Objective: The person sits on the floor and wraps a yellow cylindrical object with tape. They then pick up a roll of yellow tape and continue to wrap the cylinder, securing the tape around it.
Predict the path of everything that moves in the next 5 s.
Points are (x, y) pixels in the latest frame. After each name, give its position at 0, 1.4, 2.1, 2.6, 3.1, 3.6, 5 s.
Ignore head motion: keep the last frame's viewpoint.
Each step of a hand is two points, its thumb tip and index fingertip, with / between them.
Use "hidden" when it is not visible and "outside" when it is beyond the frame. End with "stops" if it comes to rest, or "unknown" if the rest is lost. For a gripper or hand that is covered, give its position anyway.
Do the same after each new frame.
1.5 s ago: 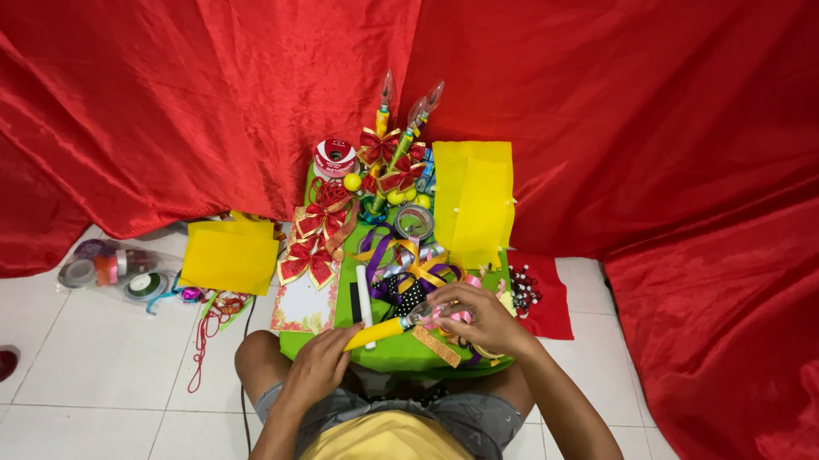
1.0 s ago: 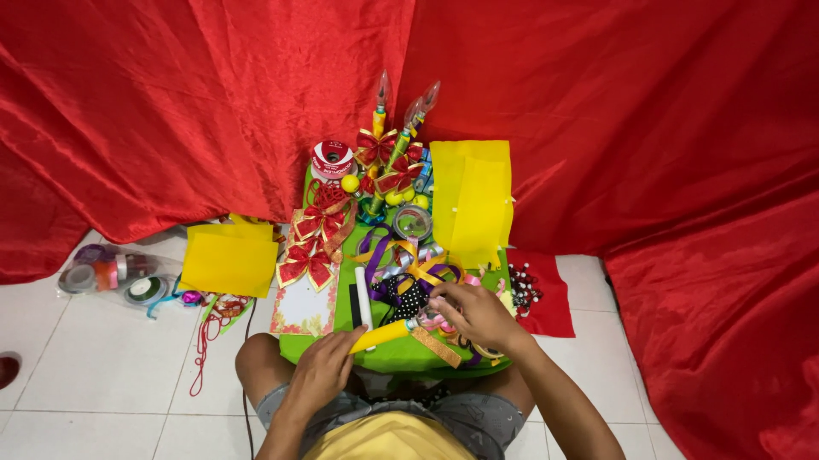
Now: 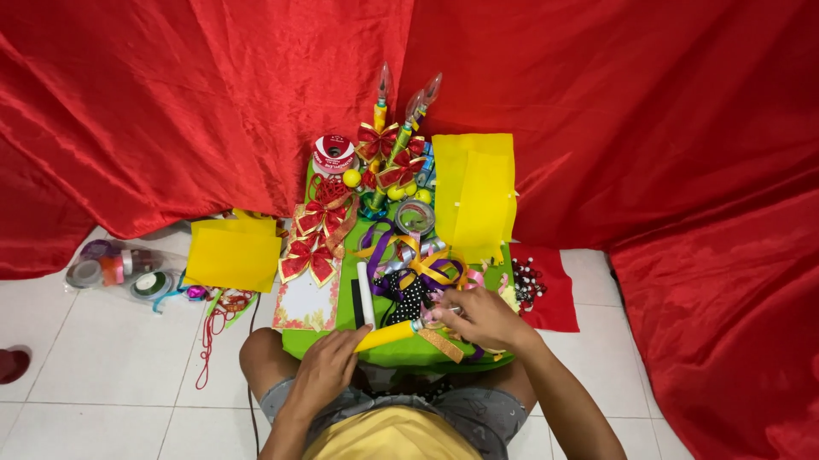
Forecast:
left hand: (353, 352)/(370, 326) (355, 352)/(371, 325) (357, 356)/(372, 329) (360, 356)/(369, 325) (386, 346)/(387, 327) (337, 313)/(334, 297) (340, 317)/(341, 314)
right hand: (436, 311)/(441, 315) (437, 315)/(439, 313) (435, 327)/(427, 307) (442, 309)/(429, 277) (384, 369)/(374, 361) (400, 378)/(392, 366) (407, 373)/(401, 363)

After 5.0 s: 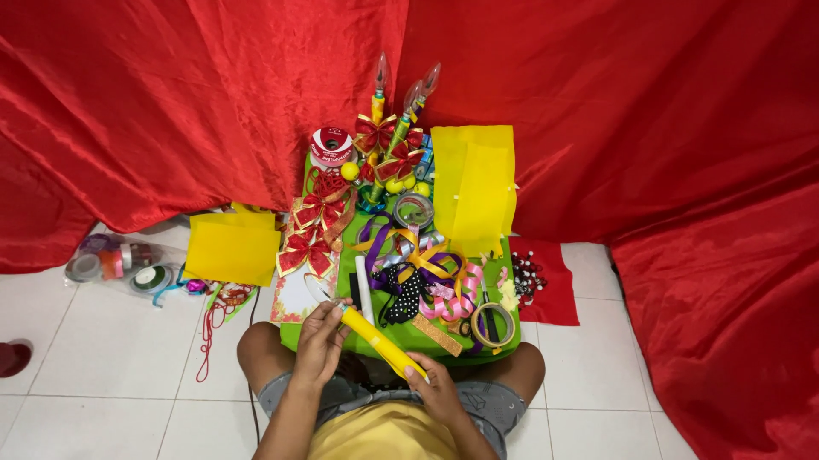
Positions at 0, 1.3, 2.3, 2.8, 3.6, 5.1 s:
yellow cylinder candle with clear bulb tip: (375, 339) (378, 334) (369, 326) (368, 323) (374, 324) (407, 351)
left hand: (339, 311)/(339, 308) (381, 331)/(379, 310) (368, 322)/(364, 304) (385, 332)/(377, 308) (388, 337)/(384, 305) (406, 366)/(412, 340)
right hand: (406, 367)/(400, 357) (407, 362)/(394, 356) (402, 350)/(400, 337) (403, 347)/(399, 336) (398, 363)/(398, 348) (439, 338)/(446, 311)

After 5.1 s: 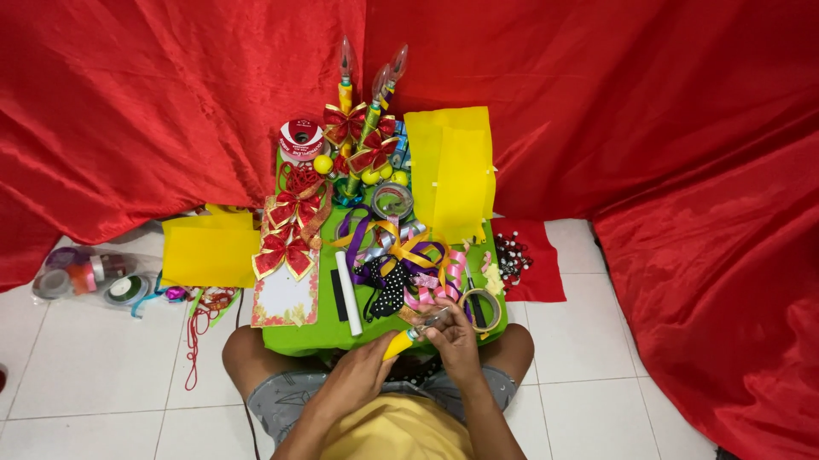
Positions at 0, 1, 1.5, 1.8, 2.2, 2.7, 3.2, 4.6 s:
yellow cylinder candle with clear bulb tip: (395, 345) (346, 313) (326, 300) (327, 299) (330, 301) (331, 301) (332, 303) (358, 312)
left hand: (396, 360)/(400, 333) (343, 311)/(350, 296) (321, 296)/(329, 281) (326, 298)/(331, 288) (329, 299)/(330, 290) (333, 302)/(332, 289) (345, 312)/(333, 290) (371, 320)/(367, 295)
right hand: (427, 329)/(433, 302) (370, 345)/(368, 329) (372, 329)/(373, 334) (361, 334)/(361, 324) (364, 331)/(358, 318) (372, 323)/(363, 315) (370, 326)/(362, 316) (390, 338)/(381, 330)

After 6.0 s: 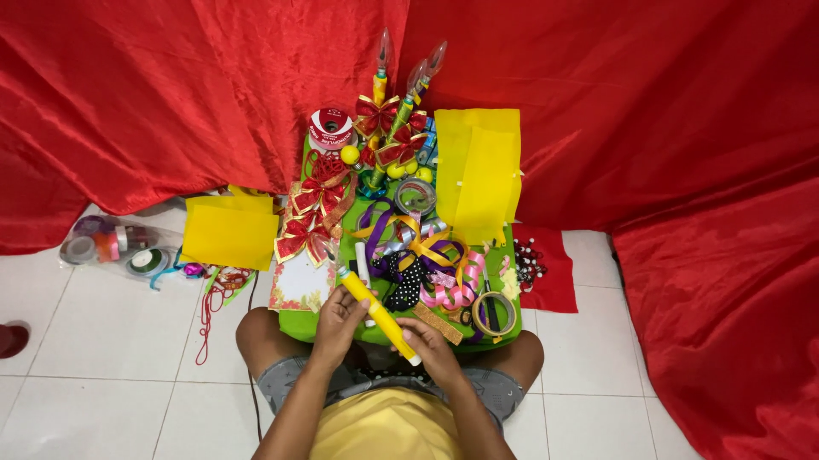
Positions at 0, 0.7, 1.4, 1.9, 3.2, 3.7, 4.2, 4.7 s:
yellow cylinder candle with clear bulb tip: (376, 310) (380, 309) (366, 313) (368, 307) (322, 291) stops
left hand: (367, 302)/(366, 284) (373, 301)/(372, 285) (372, 312)/(373, 292) (379, 313)/(374, 287) (326, 288)/(329, 273) stops
right hand: (401, 332)/(392, 320) (398, 330)/(391, 313) (383, 335)/(375, 324) (381, 337)/(382, 321) (375, 282)/(372, 268) (335, 265)/(344, 238) (349, 237)/(346, 226) (340, 247)/(330, 234)

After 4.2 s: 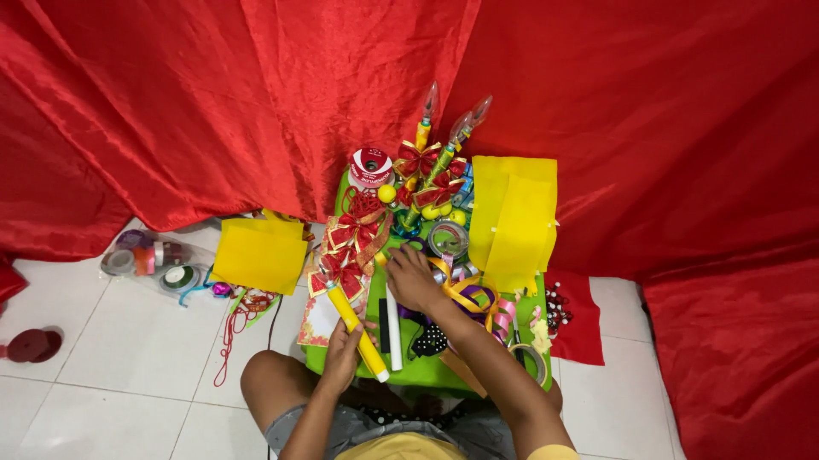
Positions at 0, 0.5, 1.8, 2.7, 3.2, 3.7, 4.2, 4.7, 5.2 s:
yellow cylinder candle with clear bulb tip: (356, 328) (355, 329) (355, 333) (354, 334) (379, 361) (403, 377) (411, 389) (388, 368) (378, 314)
purple satin ribbon: (414, 268) (414, 268) (414, 268) (443, 274) (446, 327) (441, 358) (439, 379) (456, 376) (477, 381)
left hand: (360, 324)/(363, 307) (360, 324)/(363, 307) (359, 326)/(363, 311) (357, 326)/(360, 311) (390, 357)/(392, 339) (429, 375)/(419, 358) (434, 394)/(428, 374) (400, 360)/(401, 350) (381, 310)/(370, 304)
right hand: (387, 277)/(384, 265) (377, 286)/(367, 273) (451, 295)/(453, 280) (459, 261)/(457, 263) (462, 319)/(462, 320) (445, 362)/(450, 366) (438, 388)/(435, 383) (452, 390)/(453, 391) (505, 378)/(507, 379)

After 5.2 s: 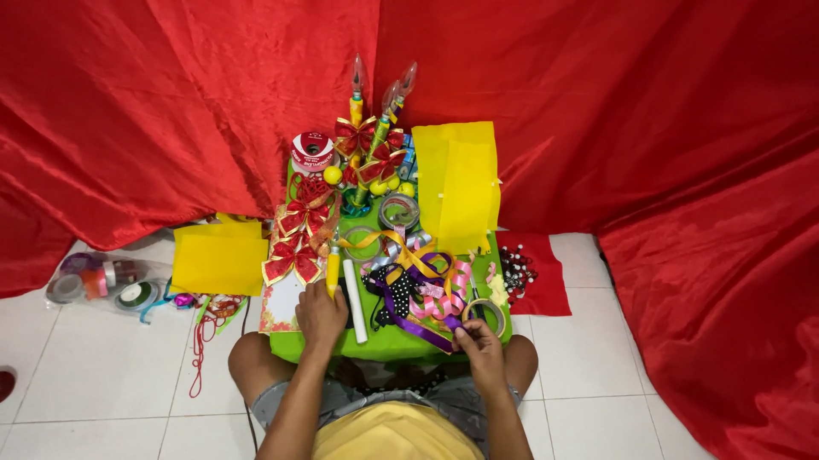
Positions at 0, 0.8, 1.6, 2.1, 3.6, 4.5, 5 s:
purple satin ribbon: (422, 332) (404, 318) (371, 299) stops
roll of pale yellow tape: (482, 317) (482, 317) (486, 312) (423, 323) (401, 345) (402, 341) (402, 338)
left hand: (337, 289)/(327, 285) (397, 342)/(398, 330) (345, 289)/(299, 282) (415, 347)/(408, 325) (383, 351)/(389, 327) (378, 346)/(384, 325) (378, 345)/(381, 326)
right hand: (459, 332)/(462, 332) (395, 341)/(399, 341) (473, 330)/(478, 323) (414, 353)/(415, 344) (412, 357)/(414, 330) (415, 353)/(419, 329) (415, 349)/(417, 331)

